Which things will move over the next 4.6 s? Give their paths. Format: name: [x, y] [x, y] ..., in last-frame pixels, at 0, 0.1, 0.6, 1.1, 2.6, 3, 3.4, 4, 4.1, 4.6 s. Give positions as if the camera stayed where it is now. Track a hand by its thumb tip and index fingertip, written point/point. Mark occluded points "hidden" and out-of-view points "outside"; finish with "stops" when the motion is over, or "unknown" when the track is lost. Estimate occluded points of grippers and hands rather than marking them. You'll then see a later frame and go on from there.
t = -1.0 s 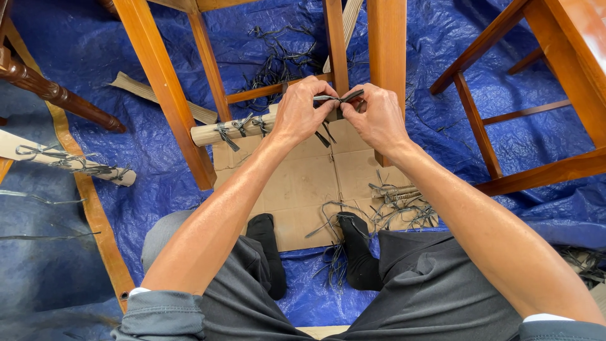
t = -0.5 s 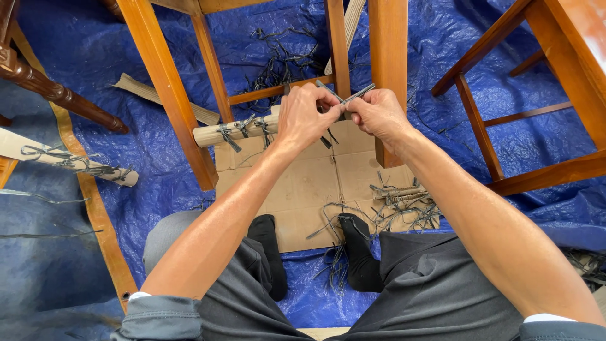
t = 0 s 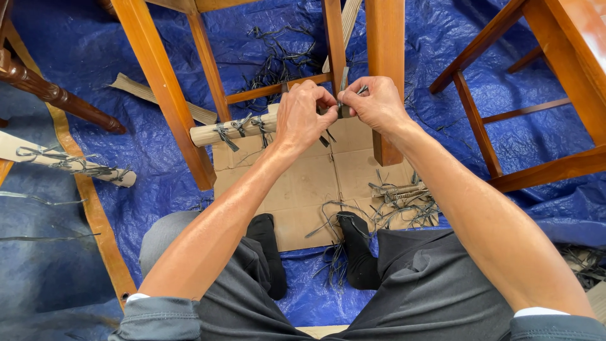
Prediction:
dark gray tie strip: [342, 101] [342, 103] [360, 110] stops
dark gray tie strip: hidden hidden hidden hidden [344, 129] [348, 126] [362, 126] [367, 110] stops
left hand: [333, 111]/[329, 109] [331, 114]/[325, 112] [326, 105]/[316, 96] [308, 108]/[307, 99] [362, 96]/[352, 100] [361, 98]/[359, 87] [369, 83]/[365, 80] [362, 108]/[368, 99] [359, 120]/[367, 111] [359, 108]/[362, 103]
right hand: [342, 94]/[345, 100] [347, 92]/[353, 97] [393, 120]/[399, 128] [386, 199]/[392, 190] [351, 119]/[343, 117] [352, 124]/[340, 124] [368, 148]/[357, 149] [389, 80]/[375, 91] [379, 68]/[366, 82] [374, 56]/[363, 73]

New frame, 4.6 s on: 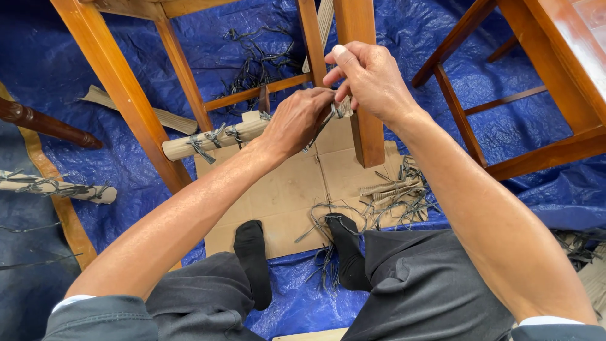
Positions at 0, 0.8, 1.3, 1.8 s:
dark gray tie strip: [335, 110] [333, 110] [333, 110] [350, 98]
left hand: [330, 108]/[333, 102] [333, 89]/[319, 103] [327, 72]/[333, 75] [343, 108]/[343, 100]
right hand: [338, 54]/[329, 72] [329, 130]/[321, 136] [337, 138]/[329, 149] [353, 93]/[353, 97]

